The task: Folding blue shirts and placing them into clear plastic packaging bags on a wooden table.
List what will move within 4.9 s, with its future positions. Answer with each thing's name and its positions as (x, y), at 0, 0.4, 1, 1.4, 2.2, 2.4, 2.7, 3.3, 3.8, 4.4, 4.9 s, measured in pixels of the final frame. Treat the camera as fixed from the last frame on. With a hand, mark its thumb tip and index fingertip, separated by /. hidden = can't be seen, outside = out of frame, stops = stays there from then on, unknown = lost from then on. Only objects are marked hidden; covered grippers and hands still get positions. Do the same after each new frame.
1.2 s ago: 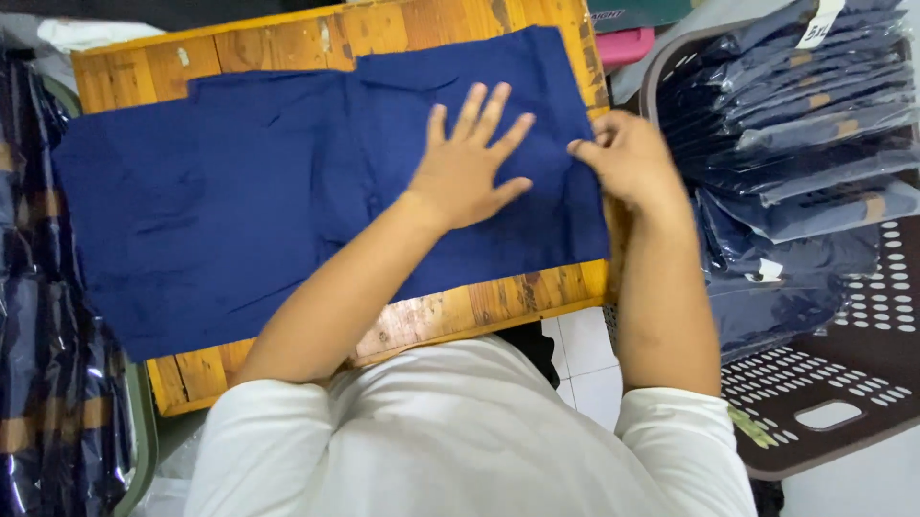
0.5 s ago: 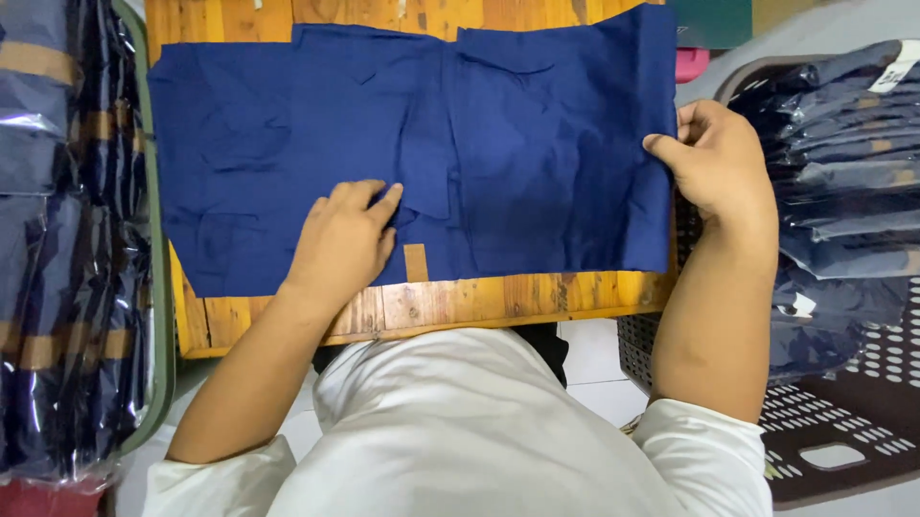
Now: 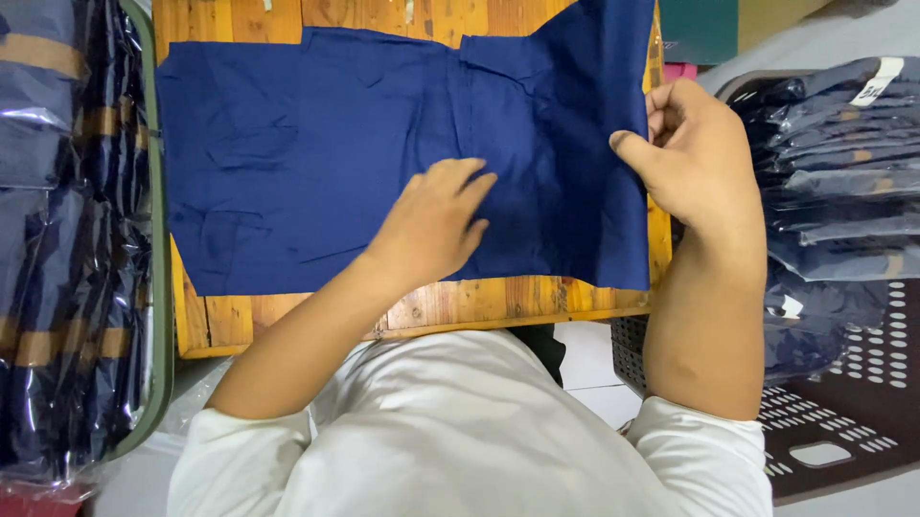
navy blue shirt with tan tab: (417, 161) (409, 159) (359, 81) (319, 168) (307, 171) (321, 173) (393, 194) (369, 192) (373, 190) (370, 190) (371, 179)
left hand: (481, 225)/(492, 177) (494, 245)/(504, 209) (226, 85)/(229, 129) (221, 155)/(184, 62) (183, 197)/(172, 137) (193, 199)/(190, 138) (292, 207)/(284, 147) (278, 201)/(259, 144) (282, 204)/(241, 155) (278, 199)/(245, 146) (264, 195)/(262, 162)
right hand: (622, 138)/(638, 125) (564, 108)/(585, 86) (256, 147)/(249, 80) (373, 46)/(364, 17) (391, 50)/(411, 55) (411, 63)/(429, 70) (495, 84)/(519, 95) (400, 93)/(408, 81) (420, 87)/(423, 76) (420, 77)/(425, 67) (404, 39)/(442, 48)

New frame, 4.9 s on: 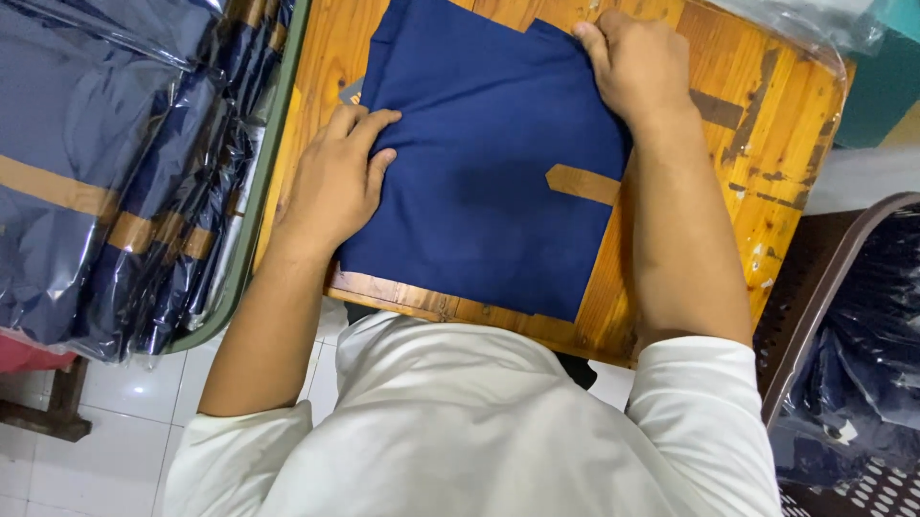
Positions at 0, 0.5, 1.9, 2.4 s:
left hand: (389, 149)/(397, 113) (476, 185)/(479, 109) (409, 182)/(409, 116) (419, 212)/(420, 151)
right hand: (578, 24)/(610, 46) (584, 147)/(627, 83) (550, 191)/(593, 123) (492, 232)/(516, 153)

